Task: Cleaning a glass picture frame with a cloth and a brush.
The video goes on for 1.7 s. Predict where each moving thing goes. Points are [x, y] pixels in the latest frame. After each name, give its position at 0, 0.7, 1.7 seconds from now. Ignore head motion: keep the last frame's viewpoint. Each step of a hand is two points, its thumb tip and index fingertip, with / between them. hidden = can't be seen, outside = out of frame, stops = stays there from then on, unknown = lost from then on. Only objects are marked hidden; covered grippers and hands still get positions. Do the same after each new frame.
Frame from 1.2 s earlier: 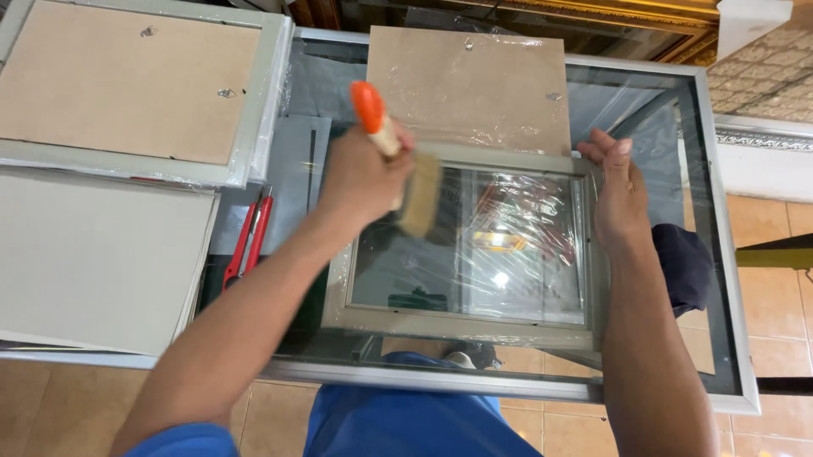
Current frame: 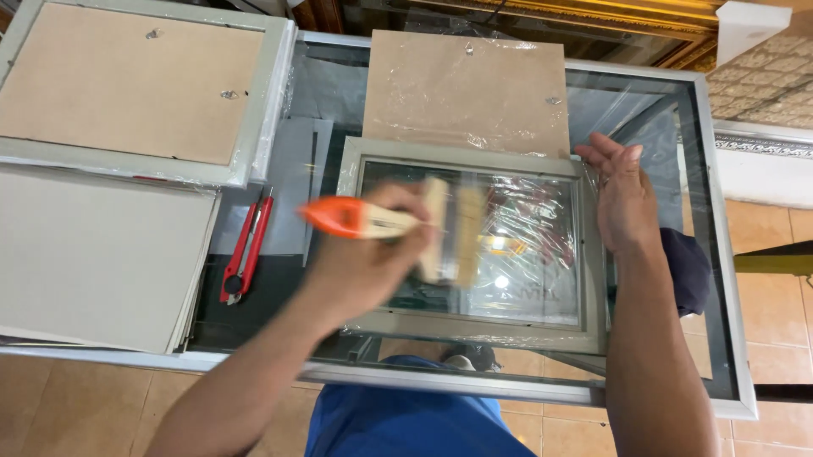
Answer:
paintbrush with orange-tipped wooden handle: [400, 226] [320, 251] [473, 208]
left hand: [433, 243]/[430, 230] [332, 275]/[344, 247] [471, 234]/[479, 204]
right hand: [644, 147]/[594, 138] [612, 151]/[590, 142] [605, 155]/[588, 139]

